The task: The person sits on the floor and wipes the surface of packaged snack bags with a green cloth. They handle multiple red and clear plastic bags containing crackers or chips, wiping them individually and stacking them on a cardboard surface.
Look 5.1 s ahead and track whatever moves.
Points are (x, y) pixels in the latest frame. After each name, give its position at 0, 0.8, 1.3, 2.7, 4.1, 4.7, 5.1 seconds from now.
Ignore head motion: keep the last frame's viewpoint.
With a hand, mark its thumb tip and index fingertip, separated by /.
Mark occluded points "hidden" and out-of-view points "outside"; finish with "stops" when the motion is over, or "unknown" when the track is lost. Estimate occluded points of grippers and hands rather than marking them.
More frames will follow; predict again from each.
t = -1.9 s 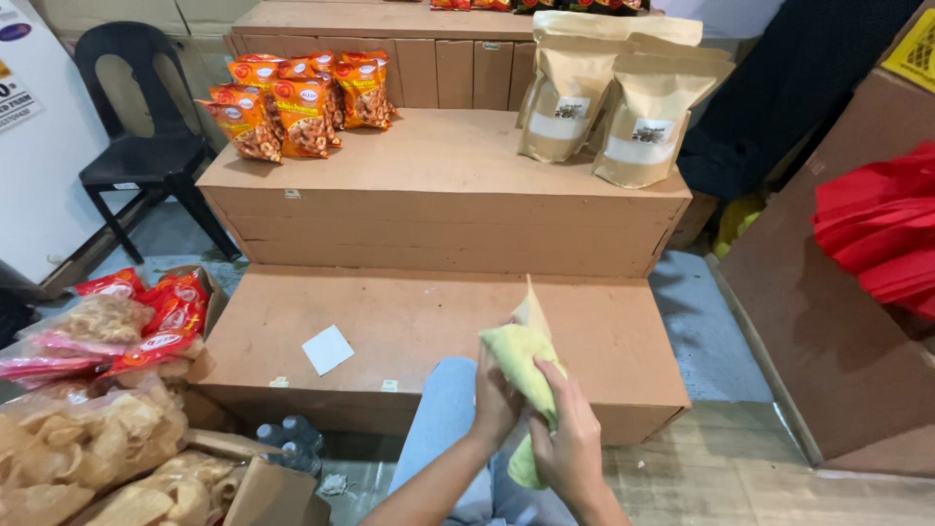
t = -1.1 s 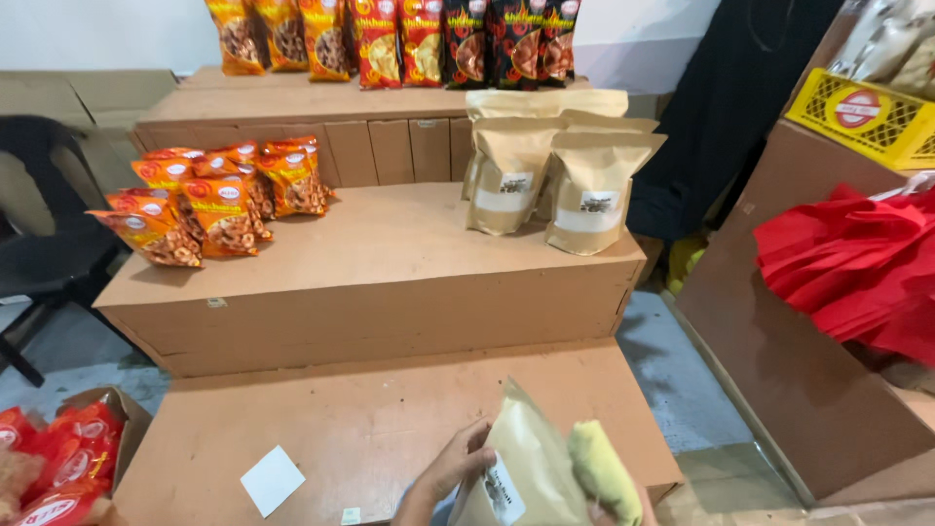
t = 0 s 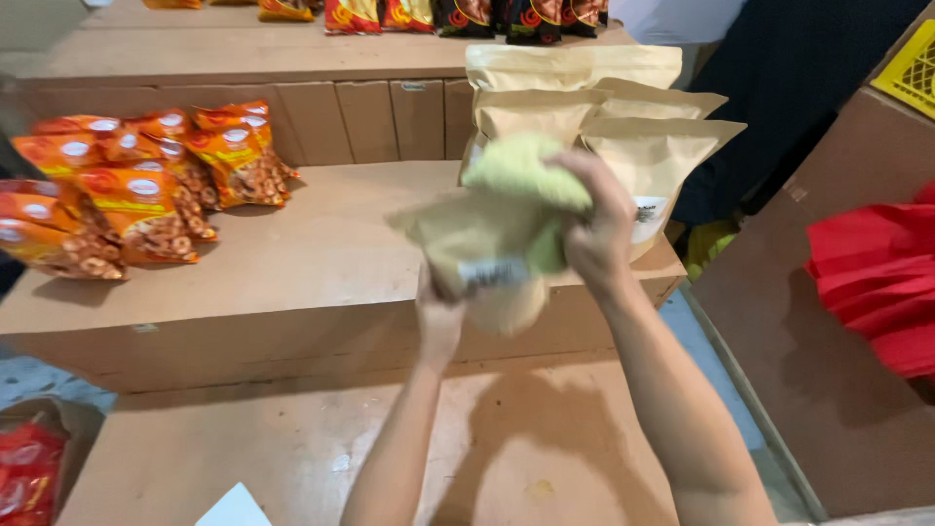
light green cloth: (529, 178) (555, 268) (561, 286) (555, 450) (689, 491) outside outside
kraft paper sea salt pouch: (485, 256) (514, 204) (510, 224) stops
white square card: (234, 511) (234, 511) (234, 511) (230, 518) (314, 488) stops
left hand: (496, 294)/(441, 249) (535, 236)/(470, 203) (533, 246)/(458, 214) (242, 525)/outside (311, 497)/(251, 507) outside outside
right hand: (572, 211)/(549, 170) (537, 271)/(571, 251) (548, 289)/(584, 265) (542, 424)/(572, 430) (692, 487)/(711, 458) outside outside

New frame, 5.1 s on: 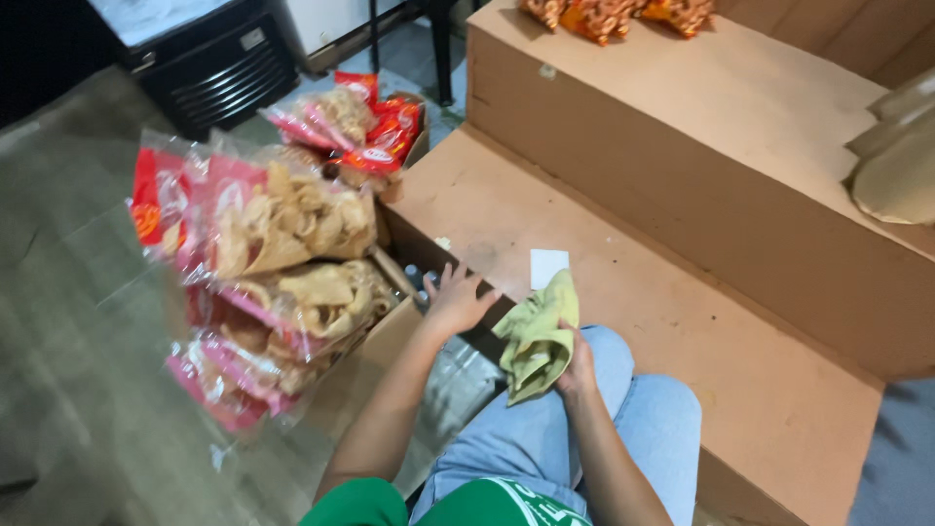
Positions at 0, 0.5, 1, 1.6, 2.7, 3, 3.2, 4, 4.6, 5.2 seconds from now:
light green cloth: (538, 336) (532, 335) (532, 334) (539, 342) (753, 346) (794, 409) (767, 419) (768, 307) (695, 296) (764, 357)
bunch of red and clear chicharon bags: (263, 212) (263, 212) (263, 212) (278, 202) (657, 199) (741, 292) (718, 300) (661, 297) (668, 321) (671, 315)
left hand: (499, 301)/(483, 285) (509, 308)/(489, 297) (268, 213)/(187, 204) (233, 200)/(206, 211) (667, 172)/(663, 169) (780, 274)/(772, 259) (736, 268)/(733, 262) (641, 316)/(667, 267) (640, 328)/(642, 301) (649, 324)/(655, 291)
right hand: (552, 322)/(540, 320) (553, 317)/(537, 315) (554, 319)/(535, 317) (555, 329)/(552, 317) (802, 359)/(772, 339) (847, 422)/(824, 405) (814, 428)/(803, 421) (789, 321)/(808, 310) (673, 325)/(660, 279) (762, 373)/(771, 334)

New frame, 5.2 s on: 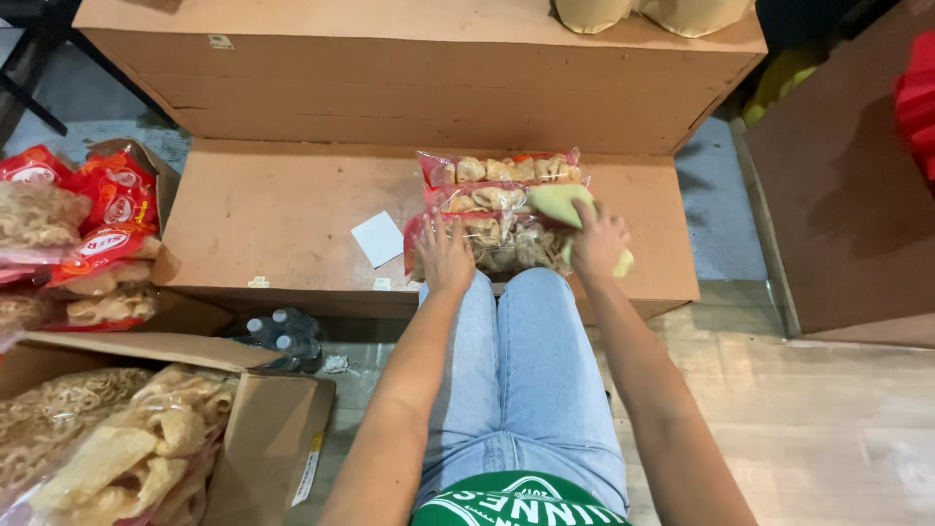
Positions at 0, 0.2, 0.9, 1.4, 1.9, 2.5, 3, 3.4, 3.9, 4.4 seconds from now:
light green cloth: (576, 213) (491, 185) (574, 203) (460, 180) (565, 186) (459, 213) (605, 215) (508, 200) (582, 186) (502, 206)
left hand: (476, 246)/(462, 214) (474, 246)/(461, 219) (472, 249)/(460, 223) (465, 242)/(456, 222) (468, 242)/(461, 219) (424, 242)/(406, 221) (440, 242)/(411, 213) (505, 247)/(488, 229) (500, 247)/(485, 216) (496, 248)/(487, 232)
right hand: (582, 227)/(569, 191) (500, 208)/(465, 181) (571, 233)/(549, 212) (467, 205)/(433, 179) (555, 210)/(538, 181) (442, 249)/(425, 218) (602, 245)/(585, 216) (505, 210)/(480, 187) (574, 217)/(560, 181) (492, 234)/(464, 202)

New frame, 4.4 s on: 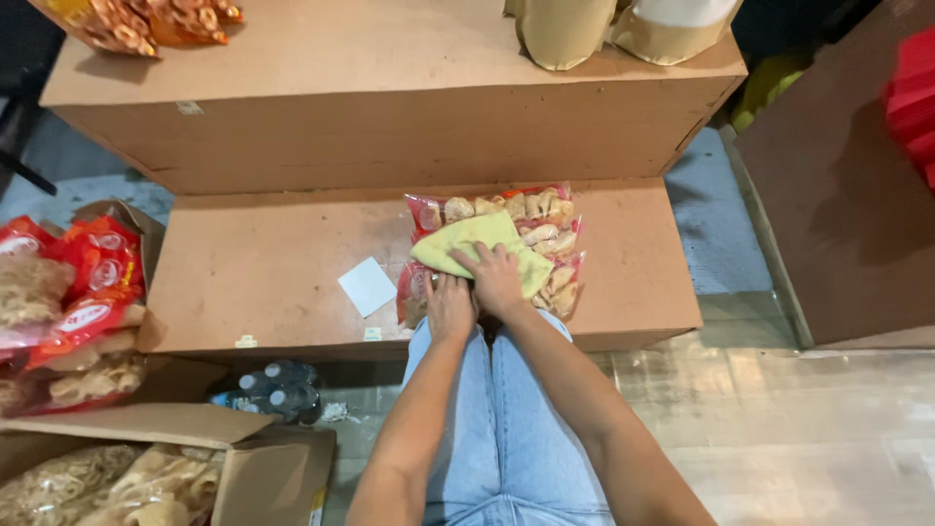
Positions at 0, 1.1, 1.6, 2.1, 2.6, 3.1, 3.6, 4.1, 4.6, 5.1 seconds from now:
light green cloth: (481, 251) (502, 228) (481, 189) (567, 186) (551, 188) (564, 218) (472, 242) (451, 255) (558, 217) (538, 246)
left hand: (480, 293)/(469, 278) (481, 294)/(468, 269) (432, 220)/(395, 188) (449, 227)/(405, 183) (437, 188)/(433, 185) (406, 257)/(411, 255) (421, 291)/(413, 270) (413, 289)/(409, 279) (418, 287)/(395, 279) (512, 297)/(495, 250)
right hand: (473, 281)/(441, 251) (507, 257)/(475, 233) (478, 210)/(494, 187) (570, 193)/(558, 172) (558, 201)/(559, 178) (577, 259)/(584, 231) (441, 284)/(440, 244) (423, 287)/(411, 266) (544, 222)/(552, 207) (521, 277)/(504, 243)

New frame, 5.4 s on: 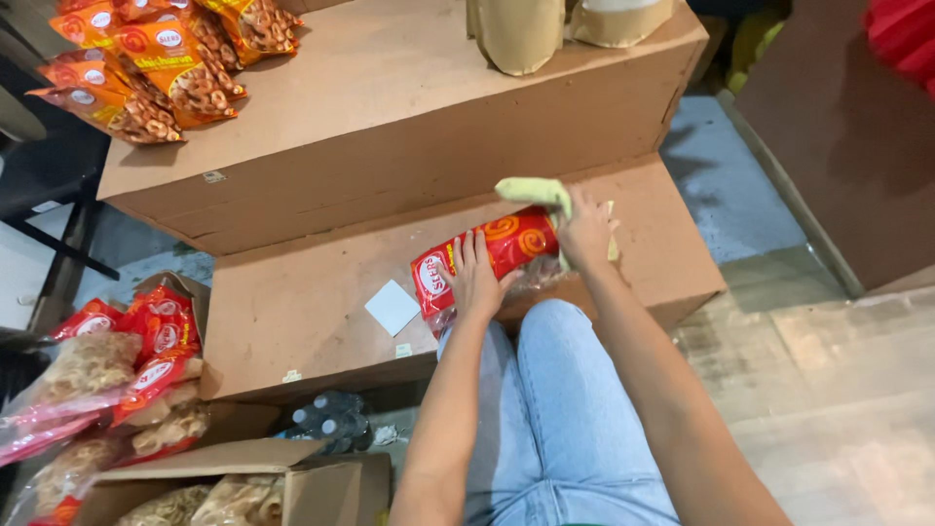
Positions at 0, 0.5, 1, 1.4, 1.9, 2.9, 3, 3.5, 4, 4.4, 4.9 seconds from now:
light green cloth: (555, 205) (622, 217) (605, 256) (603, 215) (557, 244) (505, 289) (546, 274) (466, 287) (568, 243) (587, 236) (608, 322)
bunch of red and clear chicharon bags: (494, 260) (514, 259) (513, 269) (507, 294) (501, 296) (515, 285) (510, 290) (523, 285) (506, 291) (503, 287) (513, 348)
left hand: (525, 277)/(484, 230) (530, 289)/(488, 233) (527, 298)/(492, 239) (535, 328)/(504, 272) (504, 307)/(495, 272) (434, 310)/(428, 297) (439, 309)/(434, 299) (441, 305)/(440, 295) (445, 303)/(442, 296) (434, 295)/(431, 281) (446, 402)/(441, 375)
right hand: (554, 211)/(561, 183) (630, 217)/(641, 202) (604, 265)/(626, 250) (577, 238)/(589, 199) (544, 256)/(547, 242) (496, 322)/(473, 295) (542, 311)/(520, 277) (437, 317)/(424, 292) (563, 252)/(570, 225) (587, 252)/(600, 233) (629, 372)/(638, 342)

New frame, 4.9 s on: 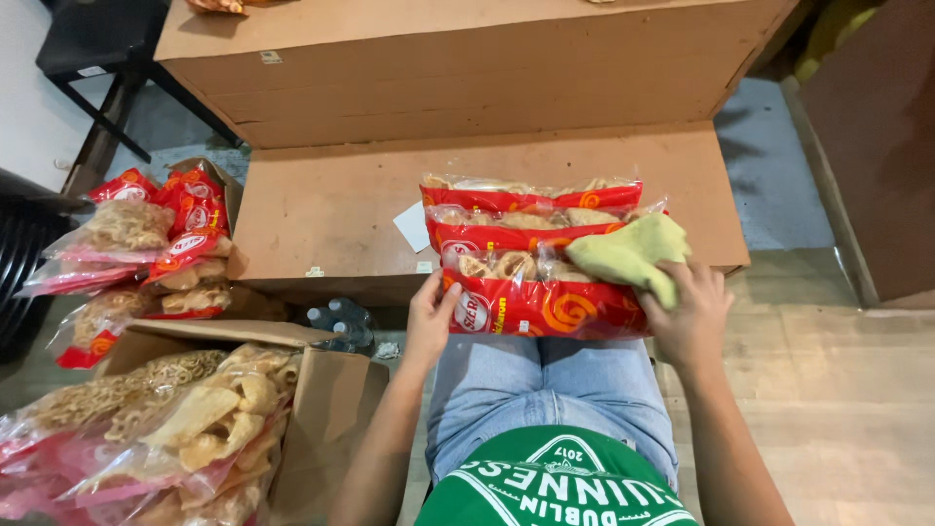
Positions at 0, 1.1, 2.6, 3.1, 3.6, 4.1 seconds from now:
light green cloth: (633, 254) (589, 207) (613, 231) (616, 207) (578, 197) (553, 239)
left hand: (467, 296)/(465, 272) (552, 248)/(539, 207) (560, 269)/(536, 244) (568, 260)/(536, 227) (560, 257)/(536, 231) (554, 226)/(542, 201)
right hand: (643, 304)/(659, 276) (581, 252)/(572, 217) (621, 284)/(598, 251) (606, 224)/(613, 214) (588, 222)/(593, 198) (567, 219)/(569, 193)

